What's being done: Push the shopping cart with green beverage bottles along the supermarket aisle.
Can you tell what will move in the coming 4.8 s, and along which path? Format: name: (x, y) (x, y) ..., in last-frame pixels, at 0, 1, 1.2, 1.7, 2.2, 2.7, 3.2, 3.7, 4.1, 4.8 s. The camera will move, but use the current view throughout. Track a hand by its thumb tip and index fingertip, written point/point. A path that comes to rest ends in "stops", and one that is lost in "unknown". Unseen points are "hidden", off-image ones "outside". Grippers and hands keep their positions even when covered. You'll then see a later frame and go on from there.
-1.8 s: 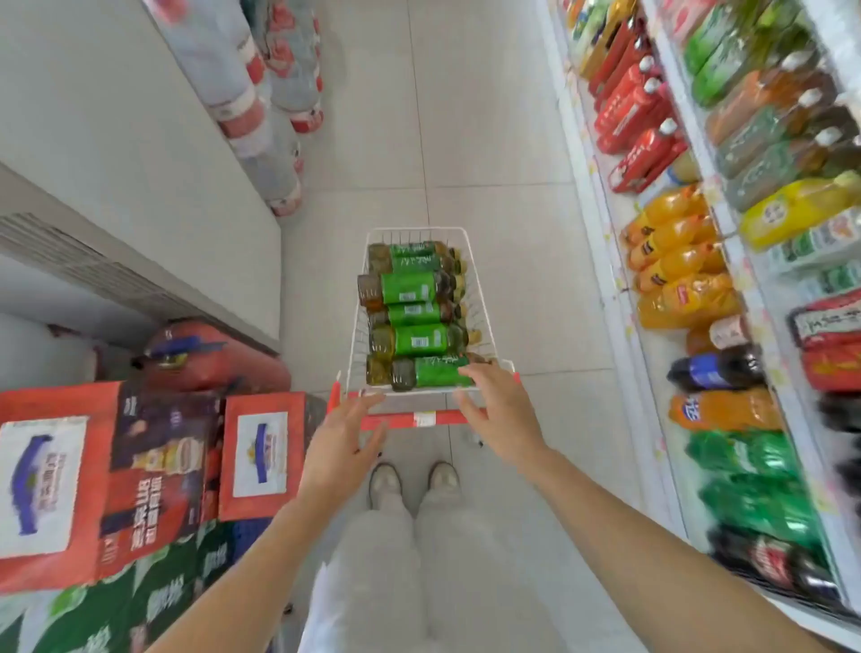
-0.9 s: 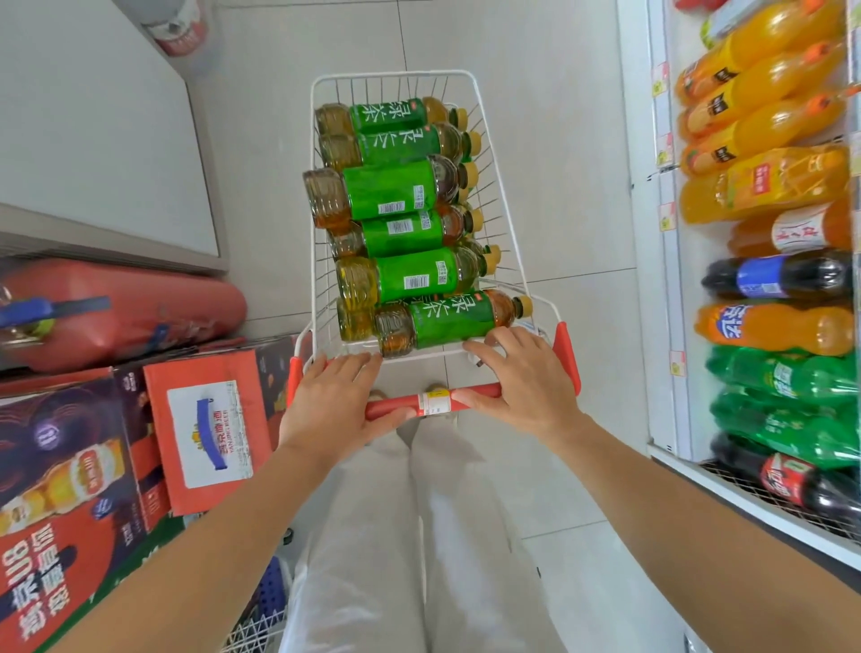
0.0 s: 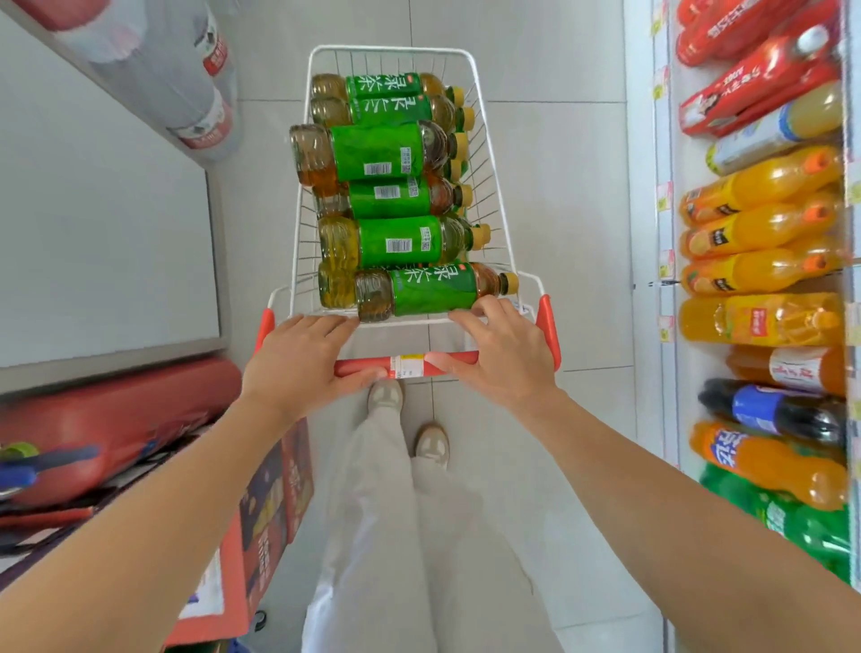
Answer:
white wire shopping cart with red handle: (401, 215) outside outside outside outside outside outside outside outside outside
left hand: (382, 365)/(350, 328) outside outside outside outside outside outside outside outside outside
right hand: (429, 351)/(457, 315) outside outside outside outside outside outside outside outside outside

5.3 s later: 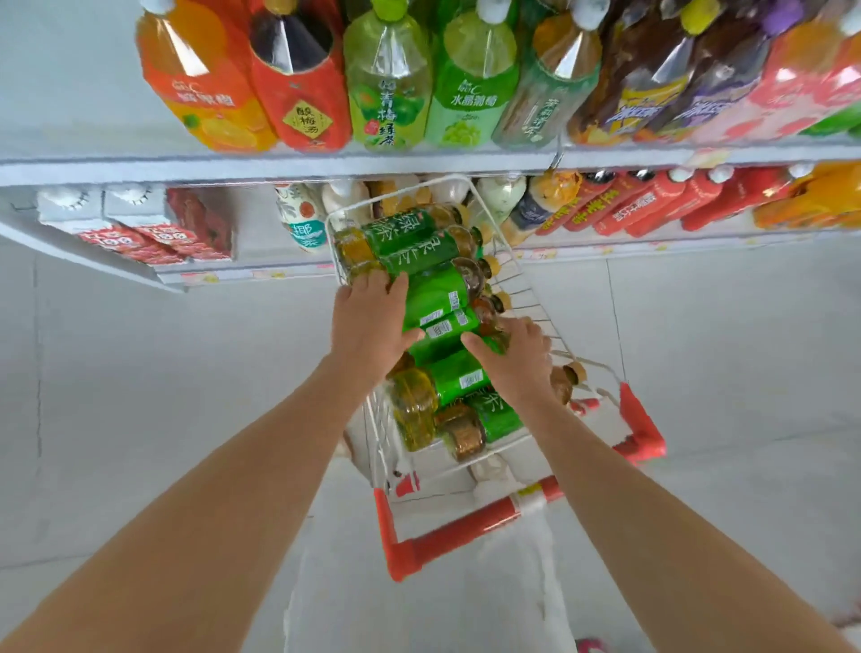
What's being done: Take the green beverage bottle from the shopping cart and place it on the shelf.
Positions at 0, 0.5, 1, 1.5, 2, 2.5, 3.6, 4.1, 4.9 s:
dark green tea bottle with yellow cap: (430, 296) (433, 313) (416, 326) (382, 309) (156, 334) outside hidden hidden hidden
light green tea bottle with yellow cap: (455, 374) (448, 384) (446, 375) (427, 352) (179, 371) outside hidden outside outside
left hand: (422, 325)/(400, 268) (424, 329)/(392, 306) (409, 356)/(385, 331) (368, 363)/(365, 317) (98, 389)/(129, 345) outside unknown
right hand: (465, 334)/(503, 320) (442, 356)/(517, 345) (432, 365)/(497, 360) (398, 352)/(442, 325) (133, 365)/(189, 323) outside unknown

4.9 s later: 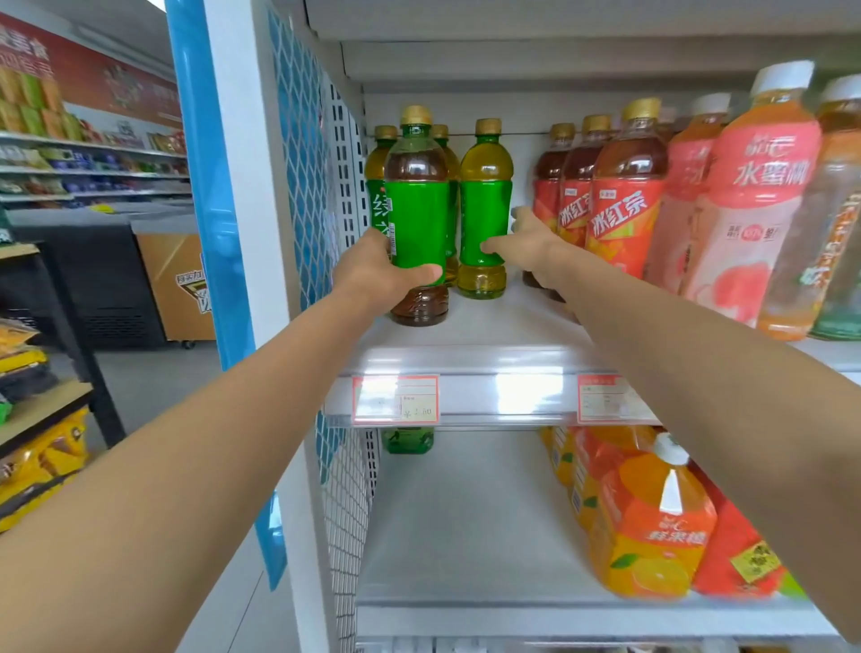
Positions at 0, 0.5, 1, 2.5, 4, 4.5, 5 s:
dark green tea bottle with yellow cap: (417, 219) (441, 219) (382, 215) hidden hidden hidden hidden
light green tea bottle with yellow cap: hidden hidden hidden outside (403, 209) (400, 219) (392, 218)
dark green tea bottle with yellow cap: hidden hidden hidden outside (512, 229) (489, 220) (475, 220)
left hand: (443, 268)/(400, 250) (445, 272)/(420, 272) (427, 322)/(392, 363) outside (457, 221)/(435, 236) (451, 244)/(409, 244) (418, 261)/(375, 245)
right hand: (479, 248)/(507, 222) (440, 219)/(463, 201) (350, 247)/(397, 243) outside (500, 247)/(527, 223) (466, 252)/(515, 206) (445, 255)/(460, 243)

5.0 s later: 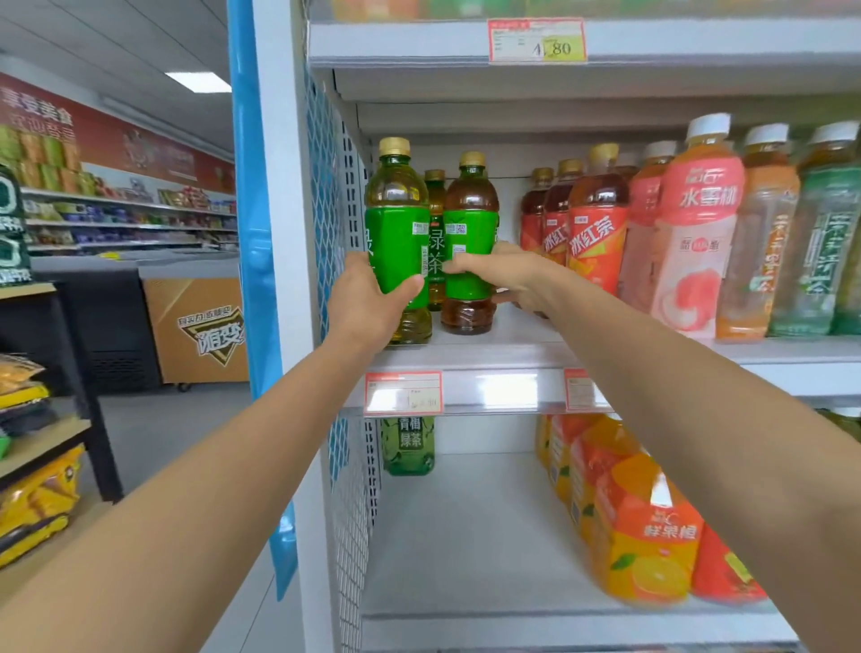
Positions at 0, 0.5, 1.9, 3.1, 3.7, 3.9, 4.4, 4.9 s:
light green tea bottle with yellow cap: (398, 242) (395, 243) (489, 244) hidden hidden hidden (508, 244) (508, 244)
dark green tea bottle with yellow cap: (470, 245) (446, 243) (442, 249) stops
light green tea bottle with yellow cap: hidden hidden hidden outside outside outside (650, 265) (404, 229)
light green tea bottle with yellow cap: hidden hidden hidden outside outside outside (745, 319) (518, 215)
left hand: (421, 275)/(384, 263) (412, 273)/(375, 260) (452, 317)/(406, 359) outside outside outside (711, 325)/(579, 263) (446, 254)/(365, 225)
right hand: (444, 273)/(457, 265) (418, 283)/(449, 277) (467, 258)/(512, 229) outside outside outside (722, 340)/(733, 272) (501, 241)/(521, 209)

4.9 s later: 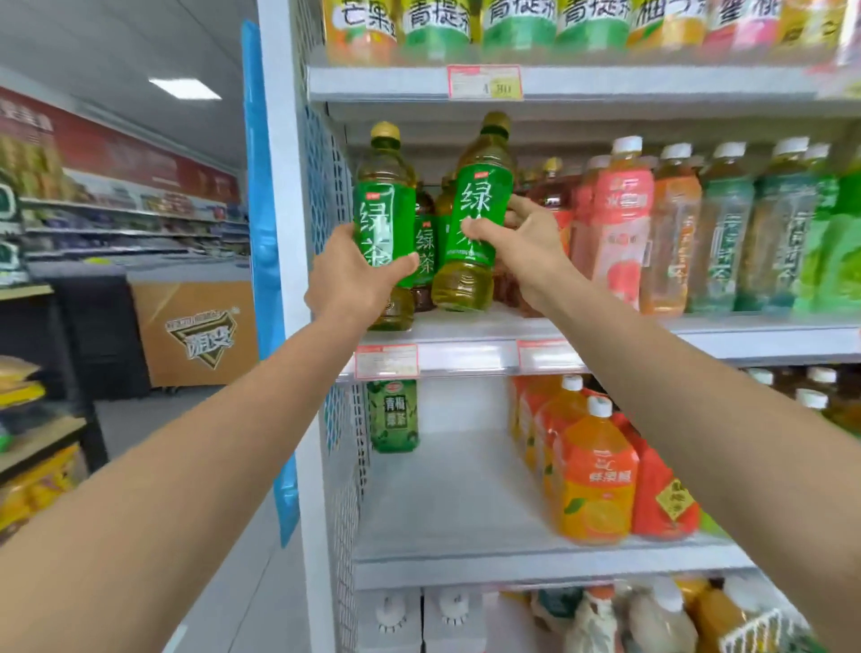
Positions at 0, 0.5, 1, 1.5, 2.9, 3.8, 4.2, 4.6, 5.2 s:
light green tea bottle with yellow cap: (385, 226) (365, 219) (414, 220) (482, 237) (417, 241) stops
light green tea bottle with yellow cap: (475, 215) (428, 237) (425, 240) (423, 242) (371, 242) stops
left hand: (419, 247)/(354, 224) (399, 243)/(334, 227) (444, 253)/(409, 237) (457, 272)/(405, 255) (428, 292)/(418, 248) (427, 287)/(418, 250) (690, 367)/(694, 366) outside/(843, 652) outside/(791, 642)
right hand: (464, 236)/(480, 211) (416, 269)/(444, 224) (412, 214)/(421, 214) (473, 239)/(482, 228) (432, 248)/(458, 246) (470, 241)/(479, 222) (736, 343)/(726, 345) outside outside

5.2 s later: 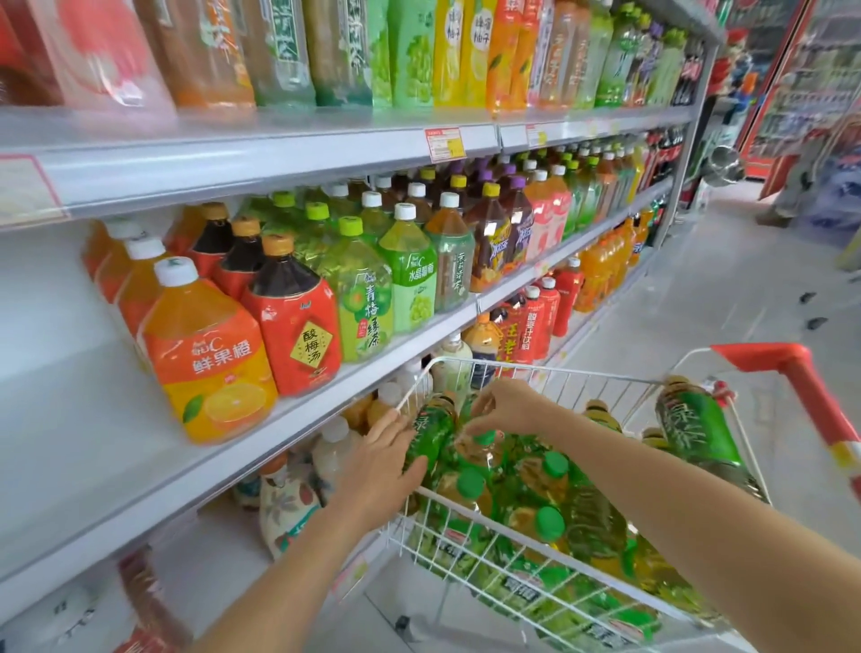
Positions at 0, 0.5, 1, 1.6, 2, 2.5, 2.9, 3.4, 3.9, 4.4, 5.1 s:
light green tea bottle with yellow cap: (428, 438) (424, 442) (428, 430) (431, 421) (492, 380) (459, 409) (286, 313) hidden hidden hidden hidden
dark green tea bottle with yellow cap: (702, 435) (702, 435) (702, 435) (702, 435) (702, 435) (710, 462) (466, 235) hidden outside outside outside
left hand: (429, 449)/(415, 418) (436, 478)/(403, 410) (434, 485)/(402, 414) (443, 476)/(404, 408) (524, 409)/(491, 370) (499, 435)/(465, 402) (352, 341)/(323, 320) unknown
right hand: (461, 426)/(476, 419) (408, 399)/(433, 400) (425, 382)/(451, 383) (437, 393)/(439, 357) (525, 296)/(530, 259) (660, 428)/(708, 412) (474, 278)/(488, 254) outside outside unknown

